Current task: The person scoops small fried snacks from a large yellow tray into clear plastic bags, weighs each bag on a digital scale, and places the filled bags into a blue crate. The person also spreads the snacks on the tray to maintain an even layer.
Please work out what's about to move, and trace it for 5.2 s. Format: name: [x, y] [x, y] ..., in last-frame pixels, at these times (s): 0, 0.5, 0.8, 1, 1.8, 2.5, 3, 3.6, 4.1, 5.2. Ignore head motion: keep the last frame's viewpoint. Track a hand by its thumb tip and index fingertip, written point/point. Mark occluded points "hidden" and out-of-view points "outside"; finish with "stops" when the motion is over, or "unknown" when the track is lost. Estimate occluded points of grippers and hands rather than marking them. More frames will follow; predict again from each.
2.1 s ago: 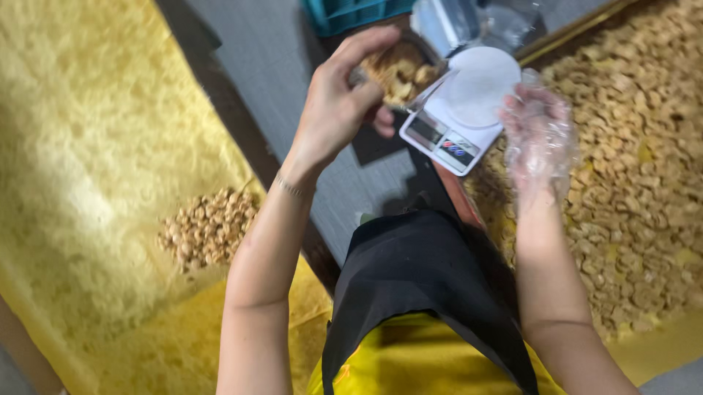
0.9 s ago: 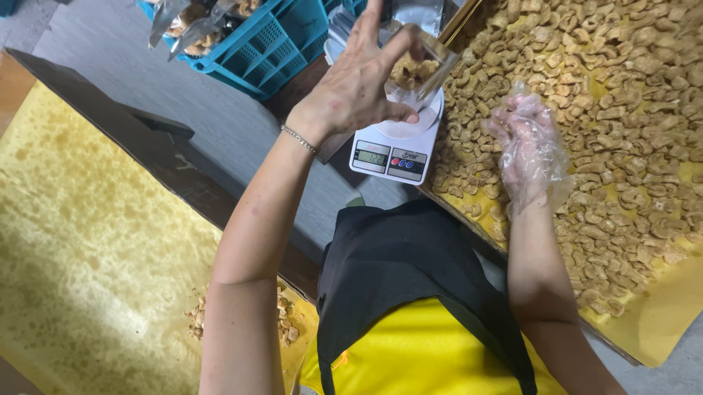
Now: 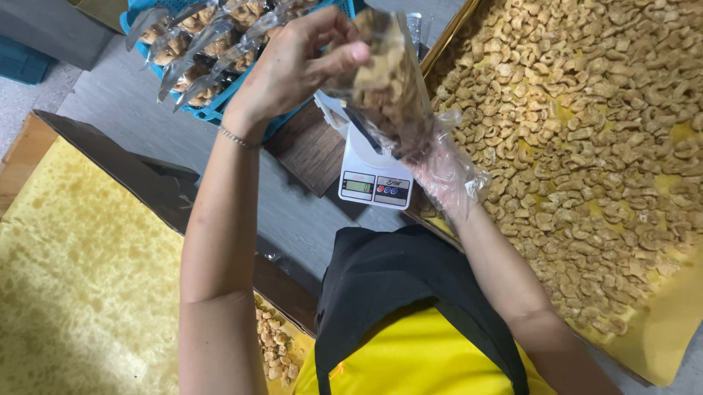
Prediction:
clear plastic bag filled with fried snacks: [387, 88] [325, 141] [314, 151] [298, 163] [301, 210] [329, 235] [339, 226] [340, 219] [350, 221] [197, 4]
single fried snack piece: hidden [300, 140] [200, 255] hidden hidden hidden hidden hidden hidden hidden
left hand: [364, 59]/[352, 49] [291, 160]/[282, 146] [186, 271]/[179, 264] [241, 349]/[222, 355] [275, 179]/[267, 181] [306, 214]/[317, 185] [319, 181]/[313, 184] [318, 161]/[316, 157] [312, 185]/[306, 182] unknown
right hand: [436, 124]/[413, 118] [372, 146]/[358, 149] [346, 156]/[338, 157] [340, 162]/[324, 165] [375, 173]/[359, 168] [355, 163]/[329, 162] [355, 167]/[343, 144] [357, 150]/[347, 154] [357, 164]/[358, 166] unknown

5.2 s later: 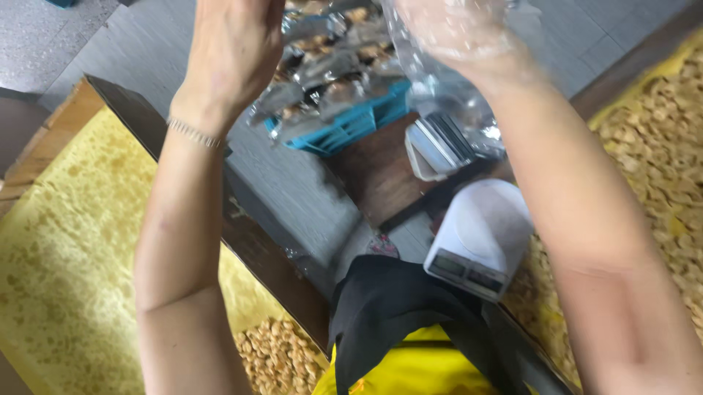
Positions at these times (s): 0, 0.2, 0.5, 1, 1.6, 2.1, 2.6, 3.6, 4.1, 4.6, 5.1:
clear plastic bag filled with fried snacks: [319, 30] outside [298, 3] hidden hidden hidden hidden hidden hidden hidden hidden
clear plastic zip pouch: hidden hidden hidden hidden hidden [411, 139] [467, 210] [293, 283] outside outside outside

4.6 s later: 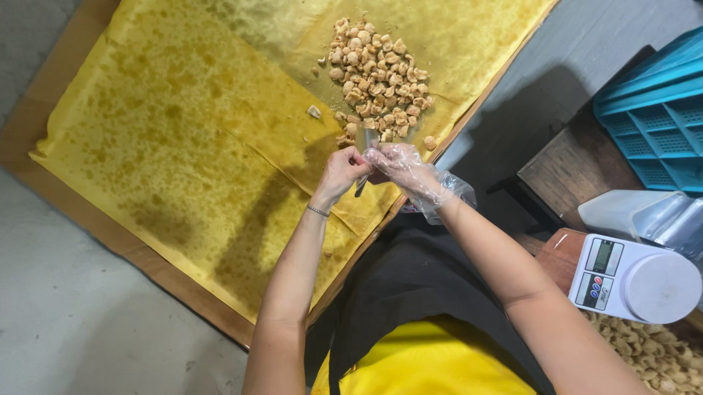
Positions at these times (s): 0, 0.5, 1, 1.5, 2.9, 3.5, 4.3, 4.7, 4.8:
clear plastic zip pouch: [366, 154] [368, 145] [372, 131] [360, 155] [343, 160] [371, 132] [304, 143] [312, 126] [318, 120]
small heap of fried snacks: [379, 79] [379, 79] [379, 79] [379, 79] [379, 79] [379, 79] [373, 86] [388, 114] [390, 114]
left hand: [371, 166]/[363, 168] [362, 154]/[351, 159] [363, 162]/[366, 147] [361, 173]/[343, 146] [306, 154]/[301, 152] [312, 144]/[314, 143] [293, 160]/[281, 136] [301, 142]/[291, 118] [306, 138]/[297, 111]
right hand: [370, 155]/[370, 166] [380, 149]/[377, 153] [364, 155]/[363, 155] [357, 147]/[357, 149] [383, 174]/[372, 167] [422, 129]/[405, 124] [336, 65]/[331, 20] [373, 121]/[352, 100] [373, 121]/[356, 104]

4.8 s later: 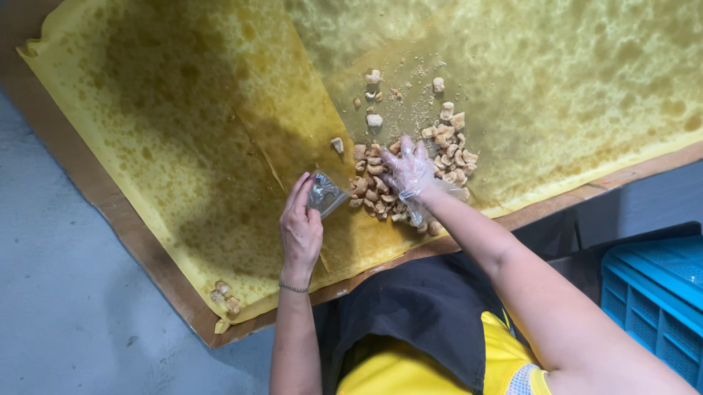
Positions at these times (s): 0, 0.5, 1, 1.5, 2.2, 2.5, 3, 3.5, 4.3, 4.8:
clear plastic zip pouch: [326, 195] [360, 188] [404, 182] [364, 191] [358, 201] [405, 202] [431, 200] [370, 211] [346, 231] [396, 218]
small heap of fried snacks: [412, 173] [416, 182] [427, 219] [415, 190] [408, 186] [449, 204] [412, 216] [412, 216] [401, 199] [421, 225]
left hand: [306, 210]/[309, 177] [351, 197]/[349, 169] [413, 205]/[396, 164] [354, 211]/[347, 178] [348, 225]/[338, 188] [394, 219]/[392, 180] [427, 221]/[415, 177] [355, 228]/[356, 194] [339, 254]/[330, 213] [391, 235]/[381, 196]
right hand: [391, 178]/[382, 152] [420, 152]/[420, 146] [439, 196]/[432, 189] [419, 190]/[456, 143] [424, 195]/[422, 180] [485, 202]/[478, 172] [484, 207]/[479, 183] [411, 221]/[449, 179] [401, 220]/[403, 212] [426, 237]/[442, 231]

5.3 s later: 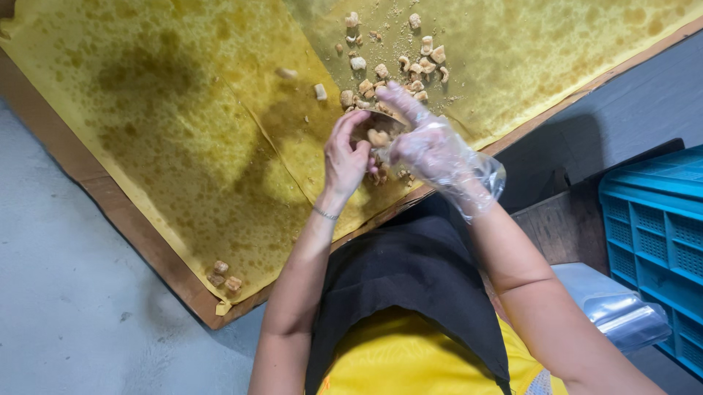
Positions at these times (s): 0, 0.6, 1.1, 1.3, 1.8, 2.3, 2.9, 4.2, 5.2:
clear plastic zip pouch: [377, 134] [284, 179] [312, 164] [354, 143] [367, 132] [353, 138] [343, 137] [385, 113] [397, 81]
small heap of fried snacks: [384, 99] [392, 117] [383, 119] [368, 122] [376, 99] [390, 122] [388, 133] [412, 103] [427, 85]
left hand: [366, 146]/[367, 112] [281, 196]/[267, 162] [315, 188]/[295, 147] [351, 166]/[333, 128] [373, 147]/[364, 107] [345, 154]/[336, 116] [337, 156]/[329, 118] [369, 129]/[371, 88] [381, 100]/[382, 57]
right hand: [393, 147]/[389, 148] [340, 174]/[325, 133] [359, 129]/[358, 125] [381, 108]/[364, 113] [382, 101]/[360, 95] [385, 112]/[406, 65] [395, 145]/[390, 129] [436, 61]/[451, 30] [439, 65]/[448, 37]

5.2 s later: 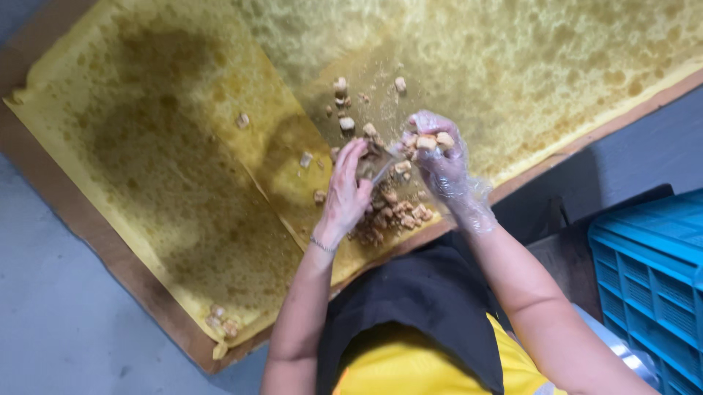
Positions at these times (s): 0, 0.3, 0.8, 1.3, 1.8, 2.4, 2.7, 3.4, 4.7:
clear plastic zip pouch: [377, 165] [382, 167] [380, 165] [370, 178] [348, 209] [358, 188] [362, 201] [507, 355] outside
small heap of fried snacks: [401, 181] [398, 215] [398, 215] [398, 215] [387, 197] [389, 195] [384, 204] stops
left hand: [363, 181]/[362, 143] [376, 187]/[372, 148] [367, 178]/[368, 141] [352, 193]/[361, 158] [331, 226]/[343, 190] [342, 206]/[354, 168] [343, 210]/[359, 177] [485, 350]/[525, 346] outside
right hand: [415, 156]/[422, 131] [403, 160]/[416, 138] [432, 128]/[440, 117] [453, 149]/[463, 139] [422, 170]/[432, 142] [397, 193]/[398, 176] [414, 215]/[409, 196] [577, 392]/[588, 393] outside

